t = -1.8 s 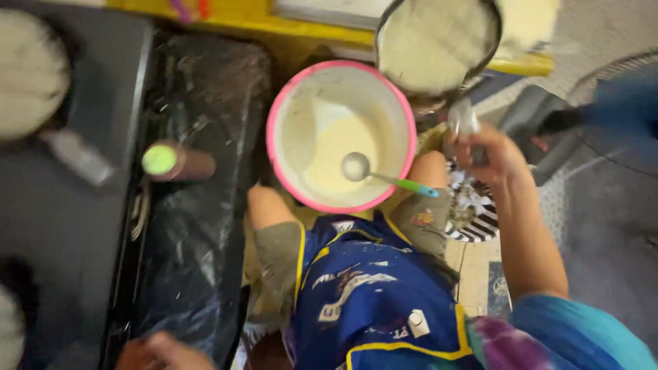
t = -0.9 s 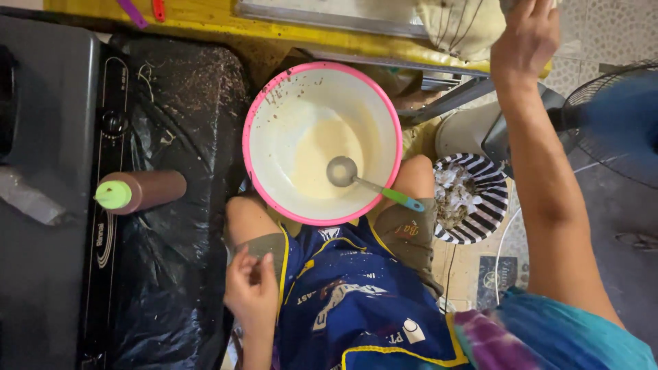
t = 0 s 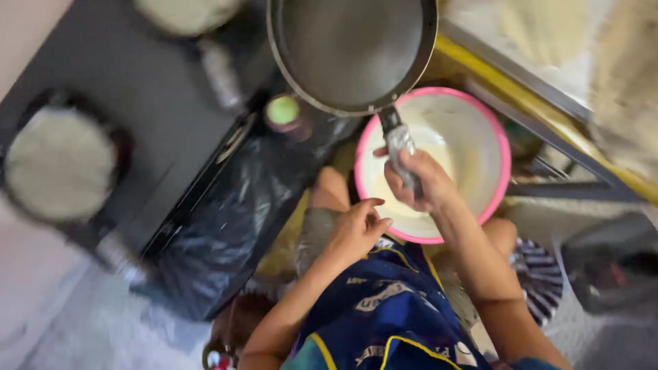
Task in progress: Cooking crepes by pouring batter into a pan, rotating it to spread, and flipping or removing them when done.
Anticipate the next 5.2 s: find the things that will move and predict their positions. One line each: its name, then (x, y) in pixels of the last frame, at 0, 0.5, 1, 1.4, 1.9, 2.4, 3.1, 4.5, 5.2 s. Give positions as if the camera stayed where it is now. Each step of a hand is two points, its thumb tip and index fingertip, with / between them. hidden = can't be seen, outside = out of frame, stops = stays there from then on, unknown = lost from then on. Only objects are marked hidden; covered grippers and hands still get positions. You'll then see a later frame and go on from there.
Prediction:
black frying pan with foil-wrapped handle: (352, 37) (174, 131) (169, 94) stops
small crepe with chocolate lines: (543, 26) (543, 26) (543, 26) (543, 26) (543, 26) (555, 27) (655, 81) hidden hidden
left hand: (391, 223)/(383, 202) (328, 252)/(318, 253) (368, 238)/(356, 237) (465, 190)/(463, 178) (513, 23)/(506, 1) (541, 11)/outside (634, 41)/outside (343, 246)/(340, 240) (127, 290)/(154, 270)
right hand: (403, 151)/(379, 153) (246, 194)/(238, 206) (338, 209)/(330, 194) outside (589, 21)/(601, 4) (581, 13)/(586, 9) unknown

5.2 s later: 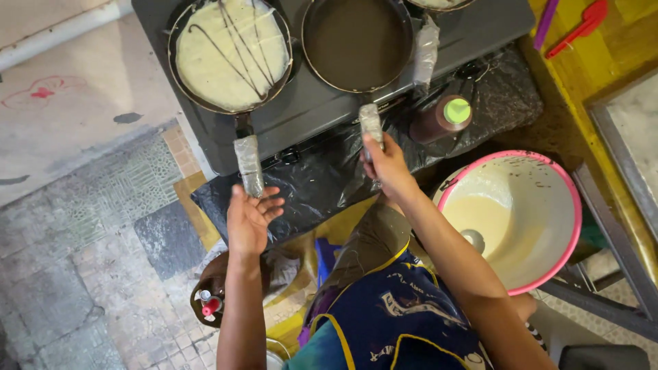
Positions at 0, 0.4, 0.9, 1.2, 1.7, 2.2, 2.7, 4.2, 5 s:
black frying pan with foil-wrapped handle: (357, 39) (356, 34) (354, 44) (354, 44) (353, 48) (506, 105) outside outside outside
left hand: (229, 189)/(256, 184) (236, 203)/(281, 189) (375, 239)/(365, 232) (348, 158)/(348, 155) (340, 156)/(340, 164) (435, 251)/(427, 228) (504, 367)/(489, 346) outside/(521, 362) outside/(523, 353)
right hand: (366, 136)/(369, 134) (360, 131)/(359, 139) (503, 144)/(486, 142) (484, 148)/(475, 144) (618, 118)/(625, 108) outside outside outside outside

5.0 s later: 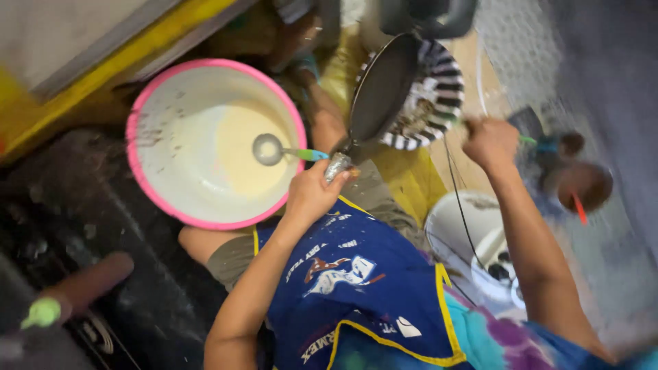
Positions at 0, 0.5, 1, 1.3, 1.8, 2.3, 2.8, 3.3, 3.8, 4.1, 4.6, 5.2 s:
black frying pan with foil-wrapped handle: (386, 87) (407, 104) (322, 113) (74, 323) outside outside outside outside outside (45, 359) (51, 358) (51, 358)
green spatula: (463, 123) (475, 63) (313, 80) (202, 91) (19, 242) outside stops
left hand: (349, 175)/(335, 170) (367, 182)/(375, 193) (307, 247)/(310, 244) (207, 351)/(209, 341) outside outside (128, 366)/(145, 357) (123, 368)/(140, 358) (118, 364)/(134, 355) (113, 354)/(128, 342) outside/(143, 345) (210, 274)/(219, 269)
right hand: (470, 127)/(467, 114) (451, 113)/(453, 112) (429, 108)/(431, 98) (284, 95)/(269, 81) (108, 188)/(81, 180) outside (46, 217)/(39, 221) outside outside/(18, 325) outside (102, 197)/(113, 202) outside

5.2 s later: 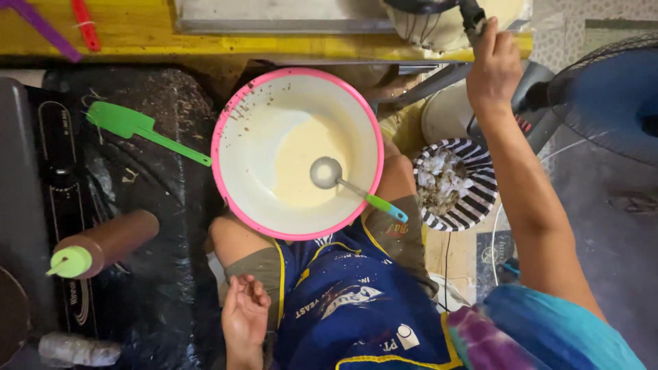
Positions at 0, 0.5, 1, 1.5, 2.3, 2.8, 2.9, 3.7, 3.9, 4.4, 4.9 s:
black frying pan with foil-wrapped handle: (424, 4) (333, 49) (215, 107) (71, 178) (72, 184) (463, 186) (475, 194) (480, 210) (483, 205) (516, 227) (497, 214)
green spatula: (142, 129) (142, 129) (142, 129) (161, 120) (199, 101) (504, 212) (508, 212) (478, 209) (490, 220) (551, 218) (559, 221)
round crepe with chocolate lines: (442, 27) (415, 30) stops
left hand: (232, 281)/(245, 280) (248, 275)/(261, 275) (282, 260)/(282, 256) (232, 254)/(211, 245) (208, 271)/(204, 271) (409, 247)/(396, 250) (420, 247)/(407, 251) (428, 250)/(406, 244) (427, 248)/(404, 243) (438, 258)/(433, 269) (423, 257)/(403, 248)
right hand: (490, 48)/(497, 19) (512, 16)/outside outside (243, 215)/(228, 256) (261, 126)/(248, 98) (497, 235)/(499, 219) (497, 239)/(499, 229) (456, 232)/(460, 223) (465, 237)/(469, 229) (511, 236)/(510, 228) (532, 244)/(537, 236)

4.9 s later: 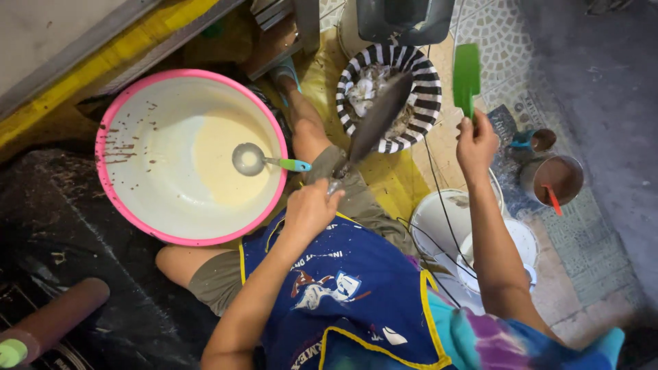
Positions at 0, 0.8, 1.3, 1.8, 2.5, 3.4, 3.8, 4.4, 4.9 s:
black frying pan with foil-wrapped handle: (380, 115) outside hidden hidden hidden hidden hidden hidden hidden
black frying pan with foil-wrapped handle: outside outside outside outside outside (75, 37) outside (29, 155) outside
green spatula: (467, 82) (282, 98) (182, 164) (41, 229) (34, 237) stops
round crepe with chocolate lines: outside outside outside outside outside (111, 19) outside outside outside
left hand: (344, 195)/(324, 196) outside outside outside outside (196, 279)/(221, 277) (228, 248)/(226, 250) (189, 232)/(189, 220) (145, 292)/(113, 285)
right hand: (468, 120)/(469, 108) (327, 104)/(330, 106) (229, 159)/(226, 152) (105, 222)/(68, 216) outside (218, 133)/(228, 121) outside (156, 45)/(127, 25) (181, 211)/(179, 201)

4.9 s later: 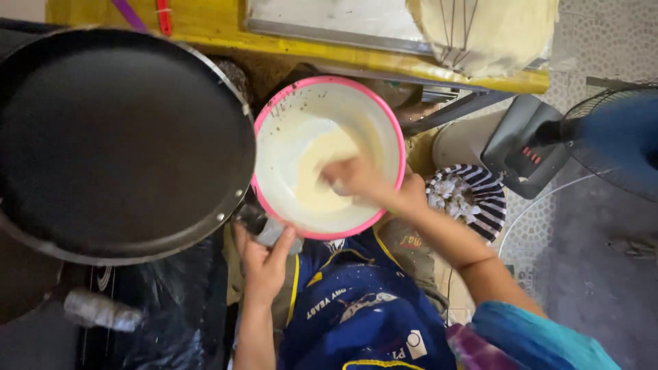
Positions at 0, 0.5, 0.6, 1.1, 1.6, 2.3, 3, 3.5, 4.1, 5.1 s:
black frying pan with foil-wrapped handle: (121, 142) outside hidden hidden hidden outside (134, 164) (494, 220) (494, 216) (524, 208)
green spatula: (174, 114) (174, 114) (174, 114) (174, 114) (174, 114) (174, 114) (247, 90) (489, 218) (502, 240) (507, 242)
round crepe with chocolate lines: (485, 31) (485, 31) (474, 14) outside outside (429, 54) (429, 54) hidden hidden hidden
left hand: (288, 233)/(268, 208) (404, 21)/(393, 6) outside outside outside (167, 264)/(155, 266) (238, 261)/(234, 266) (444, 268)/(427, 264) (449, 262)/(433, 259) (451, 249)/(434, 235)
right hand: (327, 185)/(324, 175) outside outside outside outside (291, 126)/(282, 117) (290, 124)/(278, 91) (464, 258)/(479, 237) (485, 265)/(494, 251) (503, 272)/(504, 257)

